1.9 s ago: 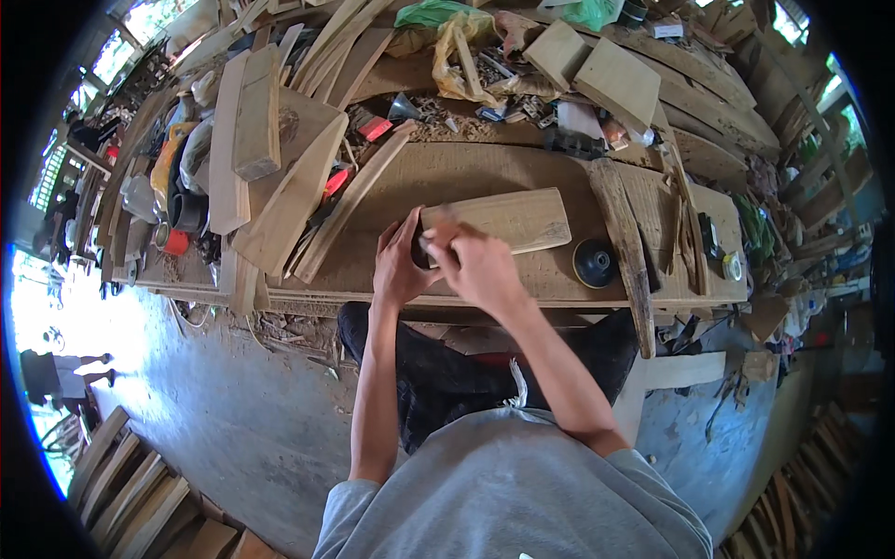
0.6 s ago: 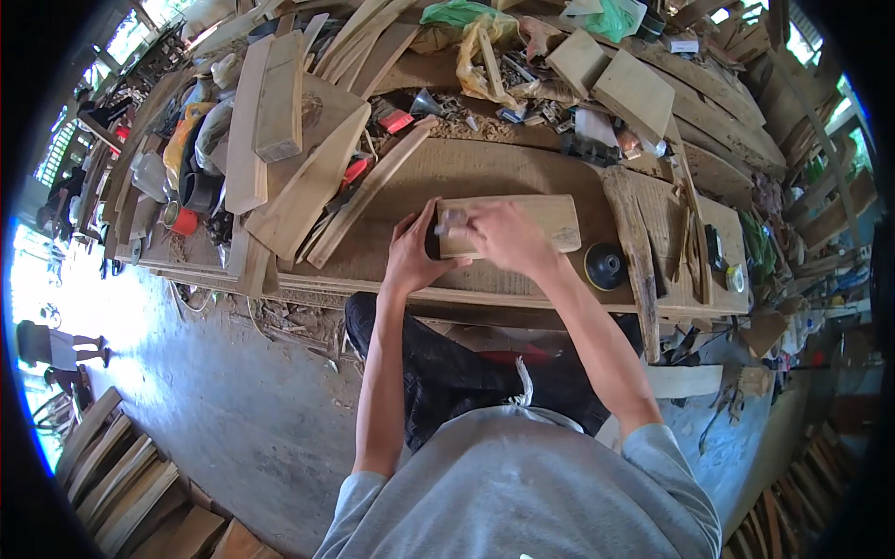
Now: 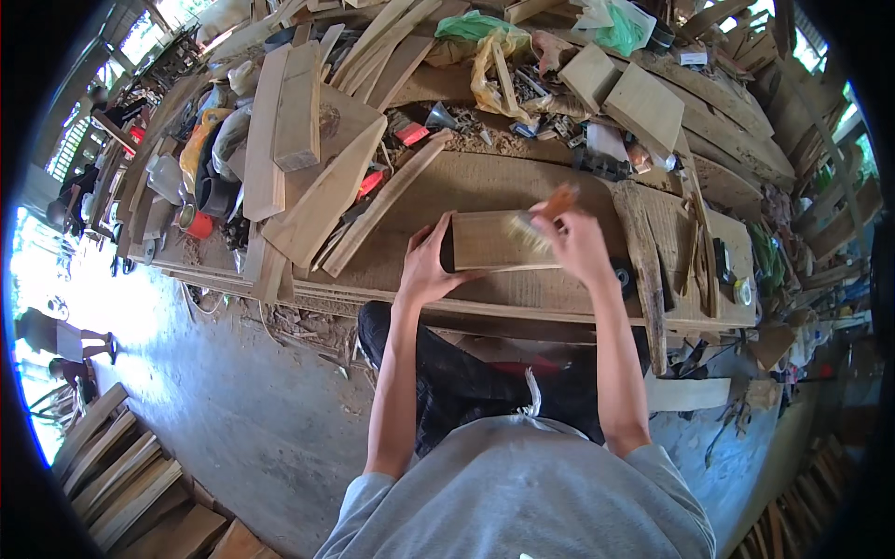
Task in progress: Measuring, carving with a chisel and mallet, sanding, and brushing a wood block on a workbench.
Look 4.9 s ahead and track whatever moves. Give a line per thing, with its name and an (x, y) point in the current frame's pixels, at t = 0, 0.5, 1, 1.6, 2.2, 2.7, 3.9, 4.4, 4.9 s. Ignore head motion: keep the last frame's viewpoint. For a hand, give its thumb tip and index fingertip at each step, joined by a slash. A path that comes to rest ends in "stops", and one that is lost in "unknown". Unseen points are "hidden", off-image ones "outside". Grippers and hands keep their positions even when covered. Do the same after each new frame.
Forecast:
wooden-handled paintbrush: (543, 219) (559, 229) (508, 255) (591, 213) (583, 219) (494, 237) (547, 232) (535, 237) (578, 212)
right hand: (532, 227)/(528, 217) (557, 242)/(556, 237) (516, 260)/(509, 249) (584, 223)/(579, 218) (579, 229)/(577, 225) (492, 244)/(489, 239) (547, 245)/(539, 237) (539, 242)/(540, 245) (566, 220)/(561, 216)

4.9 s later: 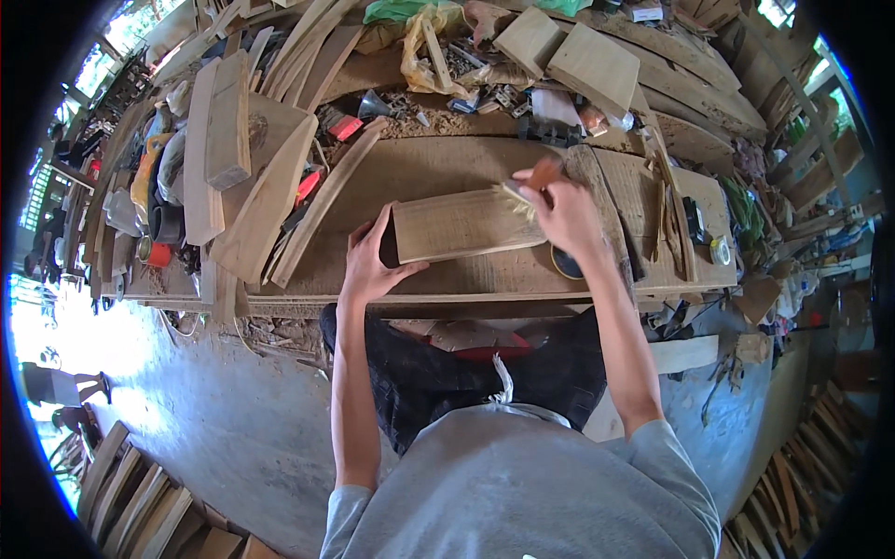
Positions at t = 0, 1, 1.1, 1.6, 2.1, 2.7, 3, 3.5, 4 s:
wooden-handled paintbrush: (529, 186) (431, 214) (469, 185) (504, 233) (442, 200) (386, 251) (394, 266) (492, 216) (546, 184)
right hand: (515, 195)/(510, 192) (429, 234)/(425, 228) (462, 208)/(455, 199) (510, 239)/(499, 228) (439, 223)/(434, 213) (394, 246)/(396, 239) (404, 258)/(397, 245) (495, 222)/(487, 214) (531, 199)/(531, 195)

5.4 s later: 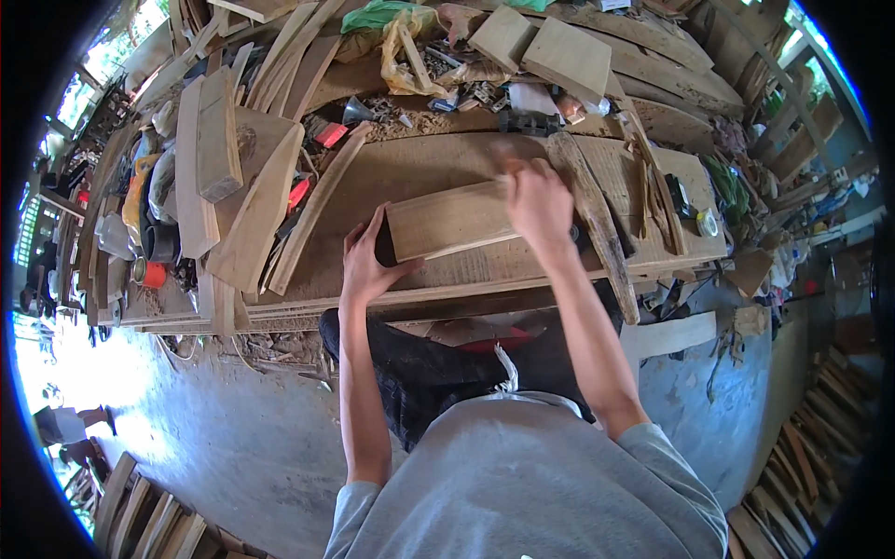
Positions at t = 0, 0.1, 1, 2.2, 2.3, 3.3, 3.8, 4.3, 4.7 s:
wooden-handled paintbrush: (506, 166) (427, 205) (398, 249) (463, 183) (462, 189) (419, 195) (545, 190) (506, 184) (385, 191)
left hand: (423, 264)/(385, 204) (416, 264)/(384, 211) (424, 270)/(401, 210) (470, 202)/(486, 194) (471, 199)/(487, 191) (433, 189)/(421, 182) (540, 198)/(538, 184) (506, 187)/(503, 181) (386, 185)/(385, 179)
right hand: (503, 179)/(509, 176) (431, 219)/(433, 206) (411, 260)/(411, 224) (507, 250)/(520, 180) stops

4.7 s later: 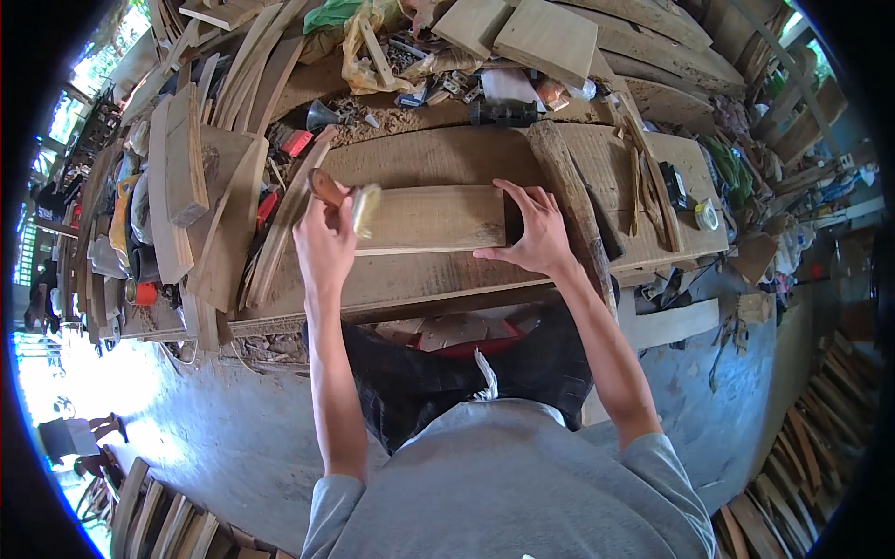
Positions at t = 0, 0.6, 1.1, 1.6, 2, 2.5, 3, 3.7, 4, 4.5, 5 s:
wooden-handled paintbrush: (347, 201) (358, 199) (426, 206) (489, 201) (387, 191) (343, 217) (407, 212) (432, 197) (381, 189) (342, 221) (432, 202)
left hand: (346, 196)/(346, 188) (360, 195)/(362, 189) (434, 207)/(428, 199) (491, 210)/(489, 202) (397, 190)/(393, 190) (356, 212)/(354, 207) (412, 212)/(410, 209) (433, 196)/(432, 186) (388, 187)/(387, 184) (345, 216)/(344, 206) (440, 205)/(437, 192)

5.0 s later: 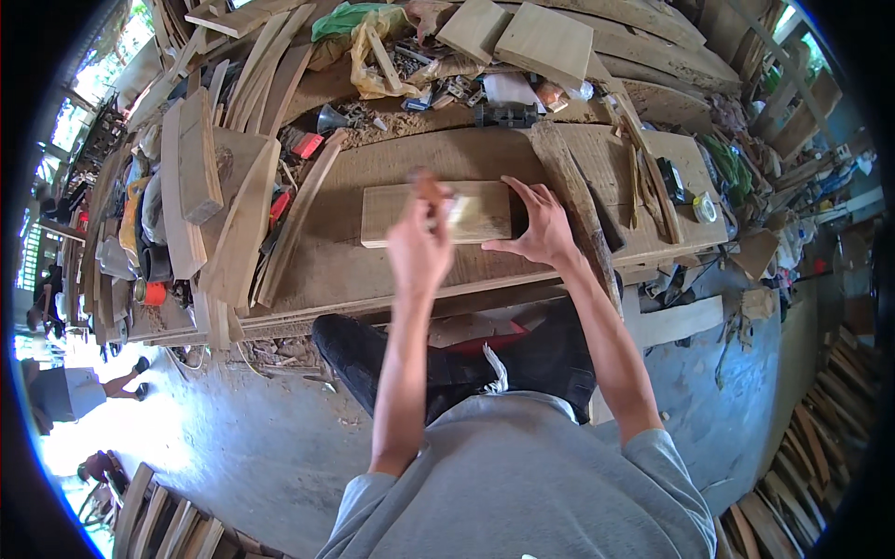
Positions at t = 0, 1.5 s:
wooden-handled paintbrush: (439, 200) (447, 225)
left hand: (446, 202)/(443, 190) (398, 266)/(358, 211)
right hand: (487, 248)/(507, 176) (445, 238)/(442, 229)

